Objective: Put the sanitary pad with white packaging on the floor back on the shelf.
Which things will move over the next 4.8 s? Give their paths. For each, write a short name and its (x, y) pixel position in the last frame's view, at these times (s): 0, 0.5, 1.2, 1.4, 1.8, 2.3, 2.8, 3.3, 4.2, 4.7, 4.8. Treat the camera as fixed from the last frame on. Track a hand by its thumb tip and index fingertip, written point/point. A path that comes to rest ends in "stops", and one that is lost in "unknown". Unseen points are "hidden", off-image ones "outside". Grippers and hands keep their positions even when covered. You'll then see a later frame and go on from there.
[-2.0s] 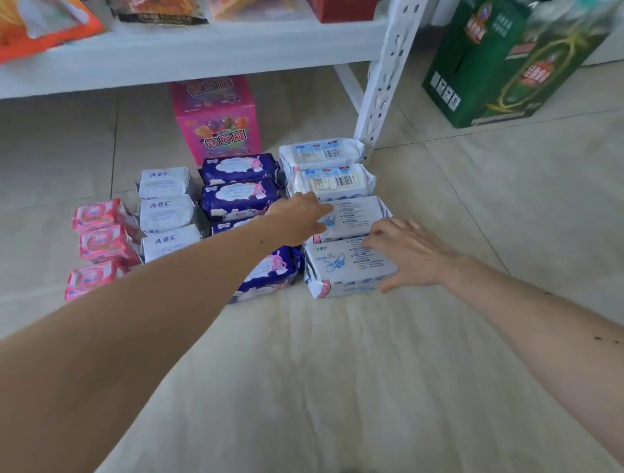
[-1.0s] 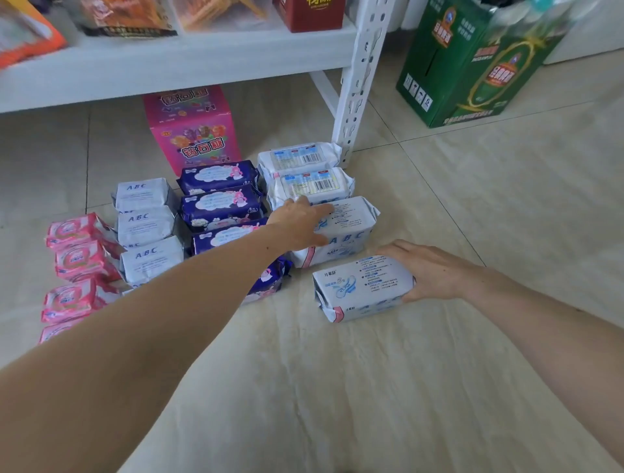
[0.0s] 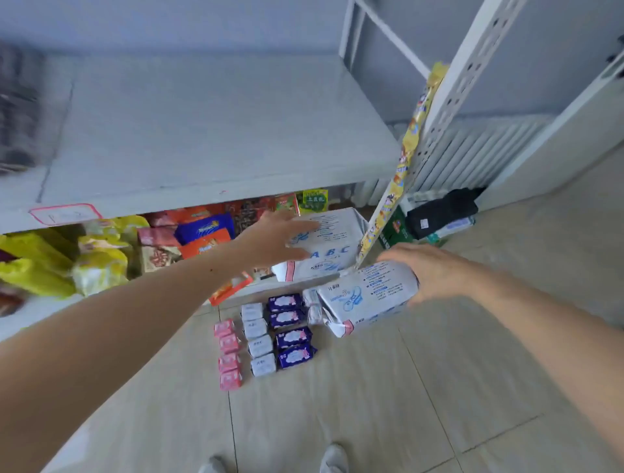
white ABC sanitary pad pack: (320, 244) (248, 114) (259, 91) (258, 100) (257, 99) (259, 88) (273, 79) (302, 61) (311, 45) stops
white ABC sanitary pad pack: (369, 295) (354, 192) (325, 124) (323, 130) (321, 137) (307, 135) (294, 125) (311, 103) (319, 80) stops
left hand: (310, 251)/(319, 221) (231, 115)/(244, 79) (250, 92)/(255, 65) (248, 101)/(255, 77) (242, 107)/(245, 72) (248, 98)/(233, 89) (261, 87)/(252, 94) (289, 62)/(276, 74) (306, 34)/(292, 59) (298, 62)/(279, 73) (302, 79)/(280, 83)
right hand: (405, 307)/(377, 263) (394, 209)/(371, 153) (358, 127)/(339, 84) (355, 133)/(336, 92) (349, 142)/(333, 98) (321, 139)/(317, 98) (303, 133)/(321, 90) (319, 109)/(332, 72) (327, 85)/(340, 54) (329, 99)/(361, 71) (331, 104)/(357, 78)

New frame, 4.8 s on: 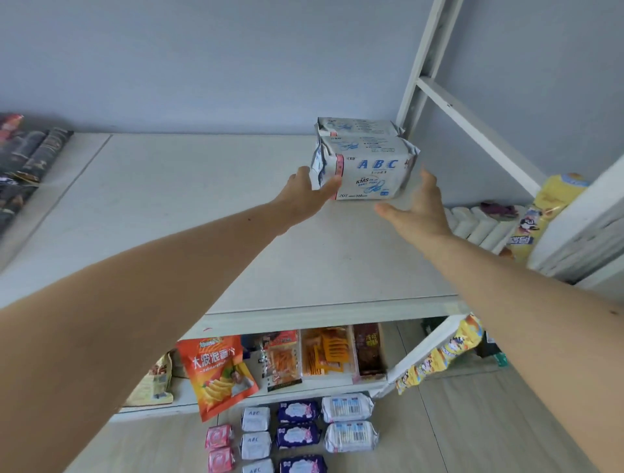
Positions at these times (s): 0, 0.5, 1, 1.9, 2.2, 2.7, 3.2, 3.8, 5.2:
white ABC sanitary pad pack with barcode: (347, 407) (347, 407) (347, 407) (351, 407) (352, 409) (356, 412) (384, 434) (432, 428) (373, 191)
white ABC sanitary pad pack with barcode: (351, 436) (351, 436) (351, 436) (347, 438) (355, 450) (368, 461) outside outside (385, 250)
left hand: (340, 175)/(313, 174) (336, 347)/(340, 327) (358, 446)/(362, 443) (342, 413)/(345, 397) (345, 421)/(348, 398) (346, 422)/(350, 396) (372, 452)/(372, 410) outside/(416, 388) (352, 198)/(358, 184)
right hand: (378, 205)/(418, 172) (389, 349)/(396, 331) (395, 432)/(399, 419) (361, 462)/(361, 429) (370, 471)/(368, 434) outside/(379, 443) outside/(418, 454) outside/(490, 442) (427, 271)/(410, 206)

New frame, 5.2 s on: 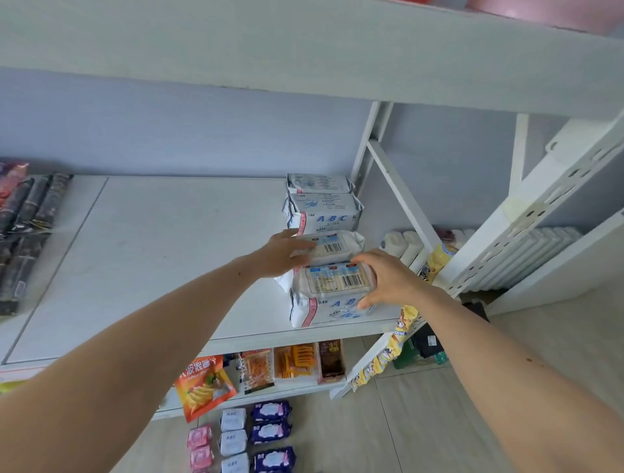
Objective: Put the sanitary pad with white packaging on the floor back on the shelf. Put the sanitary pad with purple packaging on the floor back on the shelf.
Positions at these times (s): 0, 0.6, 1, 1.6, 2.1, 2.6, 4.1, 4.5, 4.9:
white ABC sanitary pad pack with barcode: (325, 248) (328, 243) (332, 236) (333, 230) stops
white ABC sanitary pad pack with barcode: (331, 293) (334, 287) (337, 277) (337, 270) (344, 267) stops
left hand: (308, 256)/(314, 242) (322, 285)/(315, 239) (322, 298)/(322, 234) (322, 291)/(320, 228) (298, 310)/(292, 249) (268, 378)/(269, 317) outside/(263, 466) (270, 471)/(276, 458) (266, 471)/(277, 453)
right hand: (357, 309)/(350, 260) (354, 304)/(344, 243) (355, 291)/(350, 236) (354, 289)/(352, 232) (328, 301)/(352, 248) (318, 375)/(345, 324) outside outside outside

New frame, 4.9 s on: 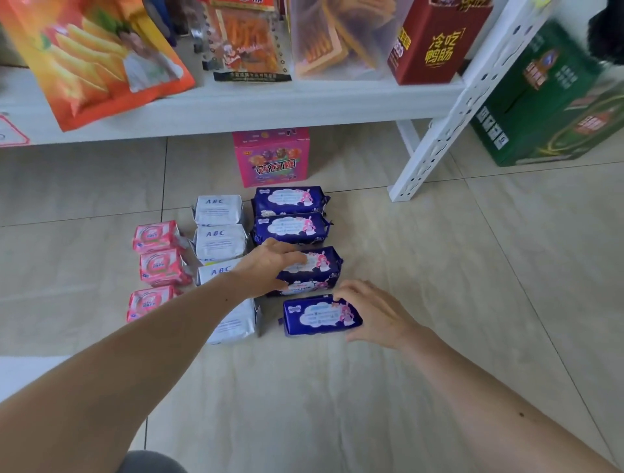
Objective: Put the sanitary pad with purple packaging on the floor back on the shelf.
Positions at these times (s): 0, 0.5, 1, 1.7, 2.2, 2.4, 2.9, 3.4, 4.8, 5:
purple sanitary pad pack: (304, 270) (326, 215) hidden hidden hidden hidden hidden hidden hidden hidden
purple sanitary pad pack: (321, 315) (362, 291) hidden hidden hidden hidden hidden hidden hidden hidden
left hand: (287, 283)/(305, 257) (298, 218)/(329, 187) unknown
right hand: (345, 334)/(334, 295) (401, 304)/(385, 248) unknown

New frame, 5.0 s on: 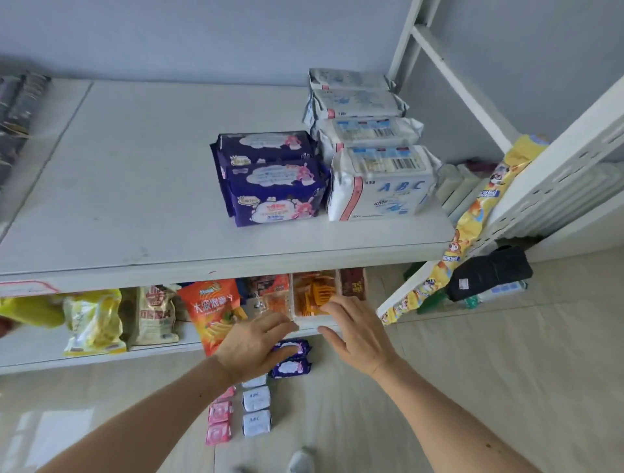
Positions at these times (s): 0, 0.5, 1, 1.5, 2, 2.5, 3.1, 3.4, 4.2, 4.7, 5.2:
purple sanitary pad pack: (292, 348) (292, 348) (293, 350) (293, 350) (298, 356) (311, 346) (258, 309) (172, 199) (96, 87) (143, 114) (138, 111)
purple sanitary pad pack: (290, 368) (290, 368) (289, 370) (296, 376) (306, 380) (320, 380) (289, 385) (220, 280) (143, 125) (179, 144) (175, 143)
left hand: (297, 345)/(296, 330) (289, 375)/(291, 360) (288, 356)/(291, 343) (289, 358)/(295, 340) (291, 361)/(300, 345) (299, 358)/(313, 332) (240, 332)/(267, 276) (147, 223)/(181, 153) (85, 101)/(87, 57) (130, 118)/(137, 106) (114, 97)/(107, 121)
right hand: (321, 324)/(324, 309) (306, 368)/(309, 359) (299, 379)/(297, 356) (306, 386)/(306, 364) (316, 388)/(314, 366) (337, 389)/(331, 354) (333, 399)/(308, 322) (264, 294)/(248, 202) (178, 120)/(147, 84) (207, 143)/(186, 106) (155, 108)/(159, 95)

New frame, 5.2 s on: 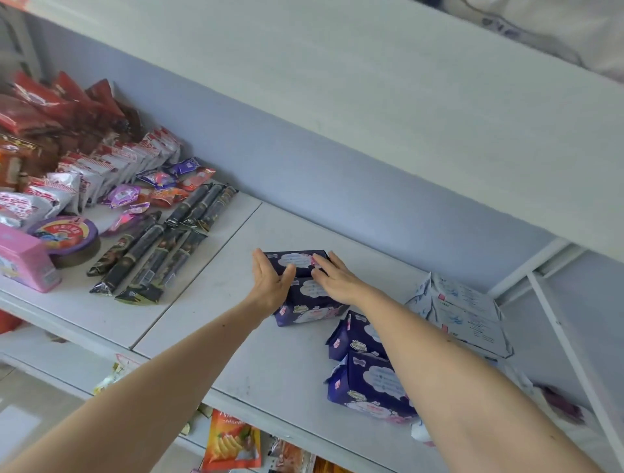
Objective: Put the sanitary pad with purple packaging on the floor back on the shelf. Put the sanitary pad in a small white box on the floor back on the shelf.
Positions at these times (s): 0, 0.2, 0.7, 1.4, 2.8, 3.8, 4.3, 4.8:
purple sanitary pad pack: (295, 262) (306, 261) (364, 272) (385, 281) (385, 283) (385, 283) (385, 283) hidden
purple sanitary pad pack: (310, 299) (312, 299) (362, 301) (377, 306) (384, 308) (384, 308) (384, 308) hidden
left hand: (294, 262)/(271, 260) (306, 266)/(290, 257) (361, 270)/(335, 252) (376, 282)/(362, 280) (376, 311)/(369, 309) (289, 427)/(294, 387) outside outside
right hand: (311, 269)/(314, 254) (318, 272)/(325, 255) (368, 282)/(382, 270) (384, 293)/(390, 281) (385, 341)/(402, 323) (338, 463)/(360, 431) outside outside

